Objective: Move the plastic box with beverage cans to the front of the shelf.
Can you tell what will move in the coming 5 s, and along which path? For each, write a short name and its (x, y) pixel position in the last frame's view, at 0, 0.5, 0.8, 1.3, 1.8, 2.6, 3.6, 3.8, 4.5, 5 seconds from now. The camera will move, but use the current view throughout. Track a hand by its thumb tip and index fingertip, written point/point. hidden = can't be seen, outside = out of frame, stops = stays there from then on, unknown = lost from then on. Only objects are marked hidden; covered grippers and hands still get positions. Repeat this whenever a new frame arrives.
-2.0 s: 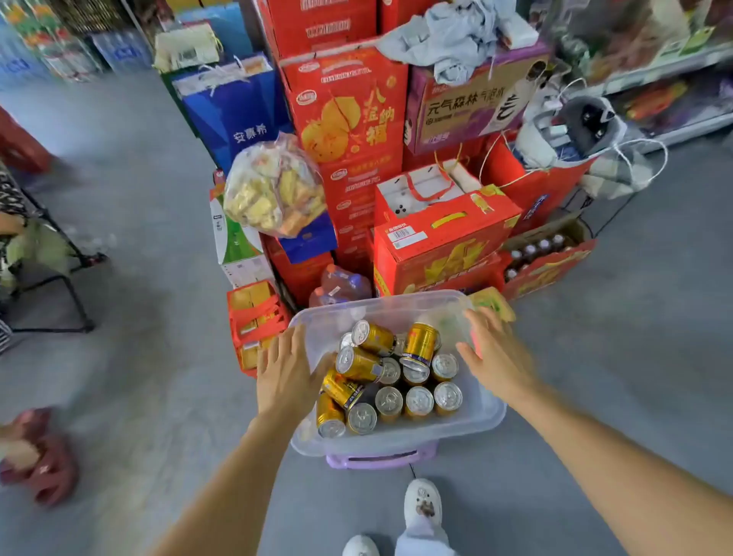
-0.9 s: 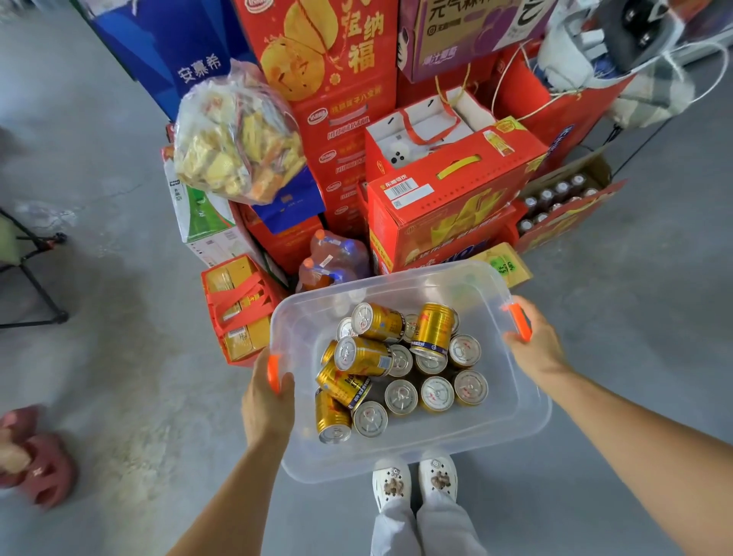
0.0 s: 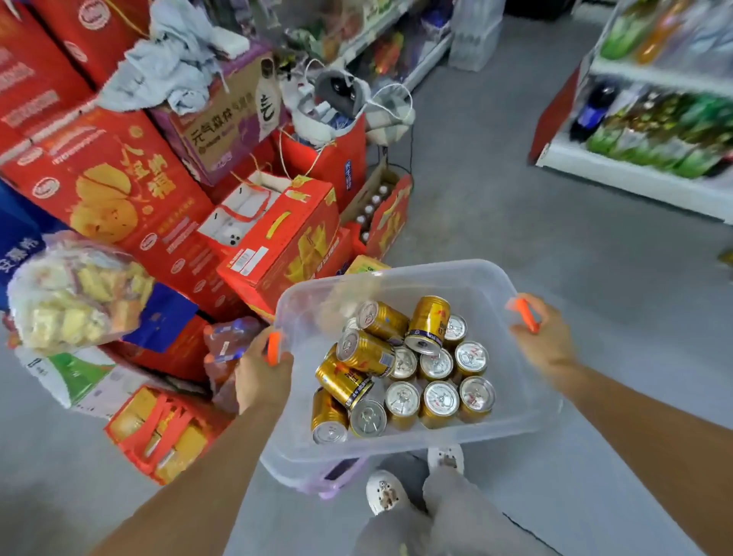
clear plastic box with orange handles: (407, 365) (581, 332) (721, 331) outside outside outside outside outside outside outside
left hand: (285, 353)/(279, 329) (466, 265)/(464, 250) (608, 238)/(601, 229) outside outside outside outside outside outside outside
right hand: (516, 330)/(511, 303) (728, 364)/outside outside outside outside outside outside outside outside outside

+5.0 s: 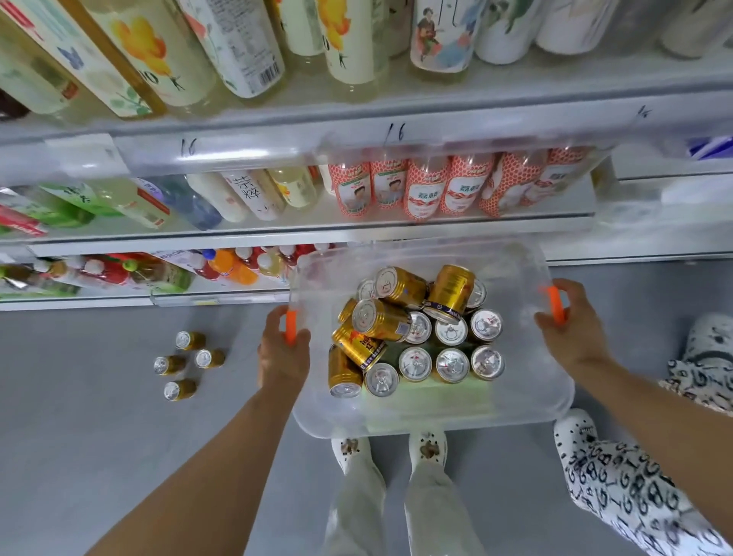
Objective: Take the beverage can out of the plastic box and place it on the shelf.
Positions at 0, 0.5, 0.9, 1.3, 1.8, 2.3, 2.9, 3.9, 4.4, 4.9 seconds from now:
gold Red Bull can: (381, 320) (381, 320) (386, 317) (380, 327) (312, 326) outside hidden hidden hidden hidden
gold Red Bull can: (449, 293) (449, 293) (450, 289) (455, 296) (437, 269) hidden hidden hidden hidden hidden
left hand: (302, 328)/(288, 307) (374, 334)/(350, 295) (394, 335)/(373, 292) (395, 341)/(361, 313) (303, 313)/(270, 267) unknown
right hand: (540, 316)/(551, 289) (467, 296)/(487, 270) (428, 275)/(470, 276) (433, 290)/(465, 279) (400, 272)/(422, 216) unknown

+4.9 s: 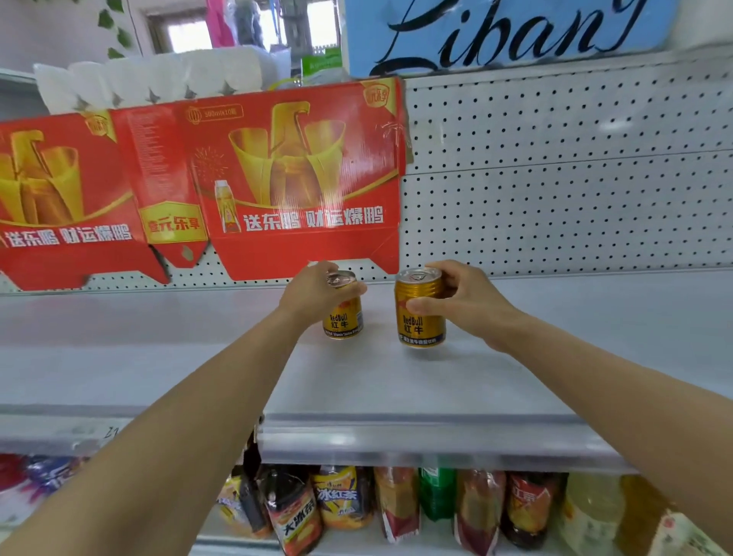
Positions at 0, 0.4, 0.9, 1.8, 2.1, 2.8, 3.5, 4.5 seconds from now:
gold Red Bull can: (420, 307) (399, 302) (393, 296) stops
left hand: (366, 281)/(338, 270) (340, 312)/(317, 273) (375, 333)/(343, 296) outside outside outside outside outside
right hand: (406, 305)/(415, 271) (388, 304)/(394, 271) (405, 309)/(412, 262) outside outside outside outside outside

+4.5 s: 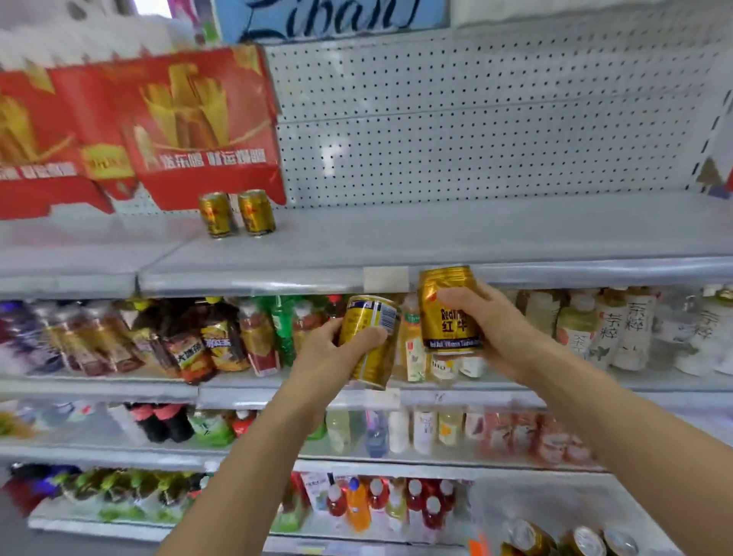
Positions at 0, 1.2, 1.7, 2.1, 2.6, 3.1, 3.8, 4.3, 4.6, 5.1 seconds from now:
gold Red Bull can: (450, 310) (268, 199) (232, 181) (232, 181) (274, 195) (286, 202) (294, 208) stops
gold Red Bull can: (368, 339) (207, 221) (244, 221) (302, 192) (342, 205) stops
left hand: (384, 329)/(379, 325) (201, 204)/(215, 212) (245, 196)/(253, 207) (263, 168)/(276, 184) (295, 198)/(300, 189) (300, 203)/(301, 186) (421, 336)/(422, 307) (549, 516)/(541, 485) (540, 535)/(506, 510) (547, 532)/(511, 520)
right hand: (430, 297)/(433, 286) (280, 211)/(293, 198) (265, 231)/(234, 182) (291, 207)/(301, 175) (320, 206)/(349, 192) (316, 217)/(348, 197) (452, 338)/(458, 309) (607, 541)/(605, 505) outside/(594, 552) outside

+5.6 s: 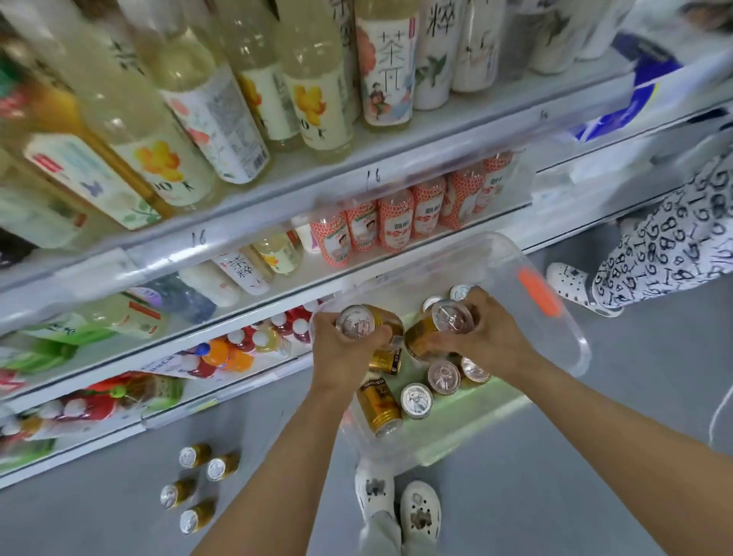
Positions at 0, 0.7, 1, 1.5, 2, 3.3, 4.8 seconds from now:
gold Red Bull can: (369, 327) outside outside hidden hidden hidden hidden
gold Red Bull can: (439, 328) (184, 301) outside hidden hidden hidden hidden
left hand: (388, 331)/(350, 320) outside unknown
right hand: (423, 343)/(454, 315) outside/(201, 208) unknown

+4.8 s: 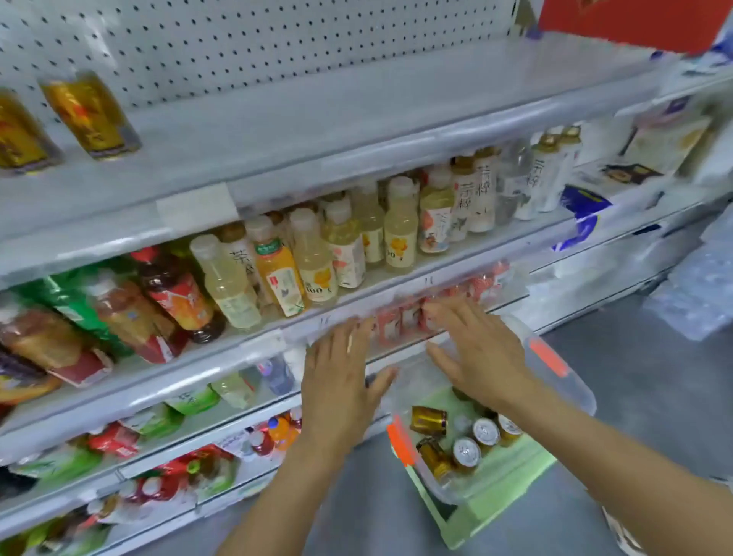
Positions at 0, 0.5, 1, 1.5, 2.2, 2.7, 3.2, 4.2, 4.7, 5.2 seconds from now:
gold Red Bull can: (428, 421) (428, 421) (437, 426) (449, 397) (340, 374) (52, 347) outside outside outside (70, 137)
gold Red Bull can: (484, 434) (484, 434) (485, 438) (492, 403) (438, 347) (164, 257) outside outside outside outside
left hand: (393, 363)/(371, 326) (445, 407)/(438, 380) (428, 434)/(435, 411) (455, 420)/(439, 389) (355, 355)/(320, 342) (7, 274)/outside outside outside outside outside
right hand: (429, 345)/(426, 316) (502, 421)/(492, 393) (493, 443)/(474, 413) (493, 418)/(492, 384) (426, 321)/(436, 305) (84, 212)/(202, 202) outside outside outside (43, 163)/(94, 124)

